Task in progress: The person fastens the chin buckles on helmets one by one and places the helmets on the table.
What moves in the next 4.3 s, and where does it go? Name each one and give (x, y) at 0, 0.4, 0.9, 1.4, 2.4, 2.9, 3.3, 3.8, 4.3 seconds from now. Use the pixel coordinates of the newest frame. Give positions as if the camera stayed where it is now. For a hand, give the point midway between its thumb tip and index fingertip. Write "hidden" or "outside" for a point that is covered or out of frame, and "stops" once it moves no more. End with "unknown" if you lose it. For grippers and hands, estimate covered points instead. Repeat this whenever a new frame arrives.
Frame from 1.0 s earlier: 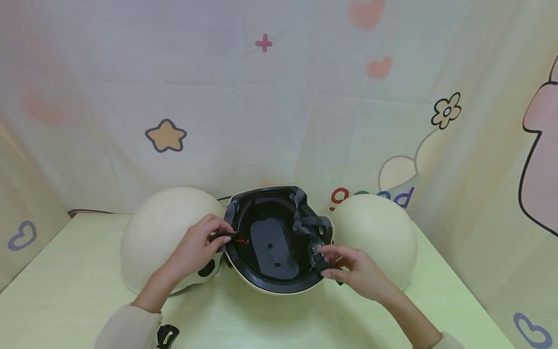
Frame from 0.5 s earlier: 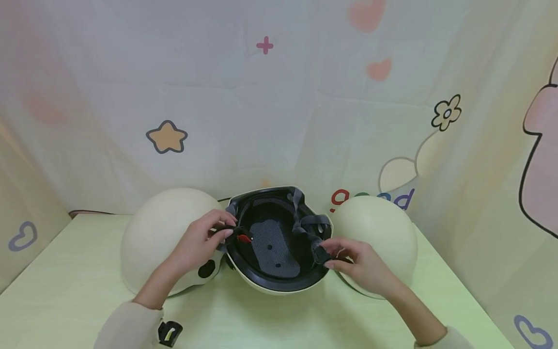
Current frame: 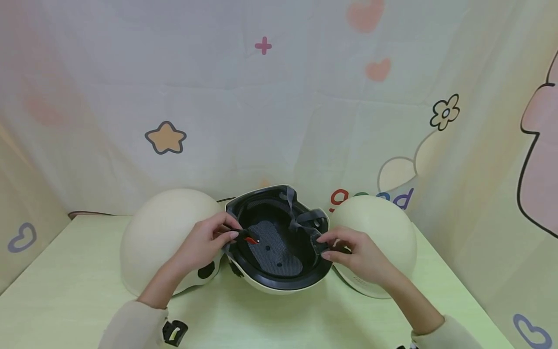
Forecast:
left hand: (244, 229) (247, 231) (254, 235) (253, 231) (251, 232) (256, 237) (256, 237) (256, 238) (259, 241)
right hand: (321, 244) (320, 243) (314, 242) (306, 240) (300, 241) (297, 243) (293, 244) (286, 245) (281, 247)

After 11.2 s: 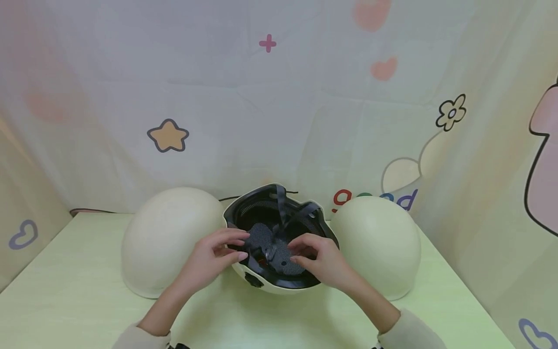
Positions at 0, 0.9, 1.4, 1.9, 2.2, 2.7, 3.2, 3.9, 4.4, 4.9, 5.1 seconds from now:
cream helmet with chin strap: (280, 239) (280, 239) (279, 239) (280, 238) (281, 240) (278, 236) (287, 235) (288, 235) (289, 235) (297, 232) (300, 232)
left hand: (253, 240) (236, 254) (235, 253) (235, 252) (238, 252) (240, 244) (249, 246) (250, 246) (251, 247) (258, 252) (259, 255)
right hand: (292, 250) (288, 280) (286, 281) (286, 276) (288, 262) (304, 230) (317, 229) (319, 233) (321, 236) (336, 229) (341, 229)

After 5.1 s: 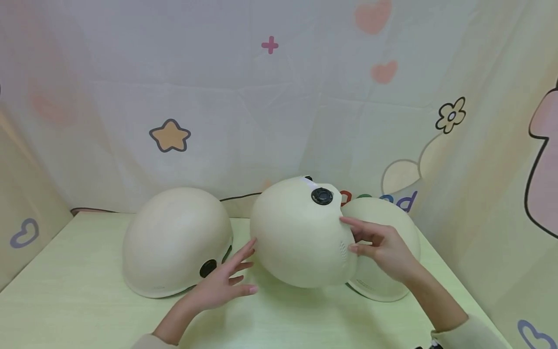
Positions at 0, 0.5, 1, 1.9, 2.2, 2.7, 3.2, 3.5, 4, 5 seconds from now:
cream helmet with chin strap: (302, 233) (296, 236) (290, 239) (288, 243) (287, 242) (285, 241) (282, 243) stops
left hand: (261, 256) (253, 250) (251, 242) (252, 246) (254, 245) (251, 241) (250, 244) (249, 247) (247, 249) (208, 263)
right hand: (343, 230) (341, 229) (335, 233) (327, 250) (327, 252) (323, 252) (320, 256) (320, 257) (320, 260) (310, 251)

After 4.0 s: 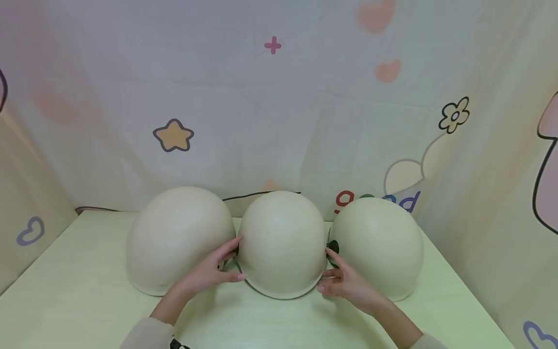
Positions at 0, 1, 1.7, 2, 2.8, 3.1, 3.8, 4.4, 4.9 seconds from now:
left hand: (249, 249) (210, 262) (162, 261) (149, 260) stops
right hand: (322, 260) (313, 250) (272, 264) (255, 271) (236, 263) (230, 261) stops

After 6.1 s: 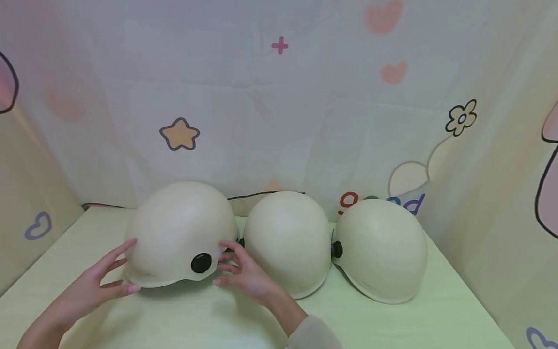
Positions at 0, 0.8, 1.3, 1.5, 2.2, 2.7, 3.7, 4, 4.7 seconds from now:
cream helmet with chin strap: (180, 236) (182, 233) (184, 232) (184, 232) (183, 232) (184, 232) (182, 228) (181, 226) (162, 213)
left hand: (148, 254) (149, 251) (160, 250) (166, 251) (194, 256) (205, 252) (201, 244) (199, 241) (176, 227)
right hand: (225, 256) (221, 247) (221, 242) (222, 242) (221, 242) (220, 242) (220, 236) (222, 235) (239, 233)

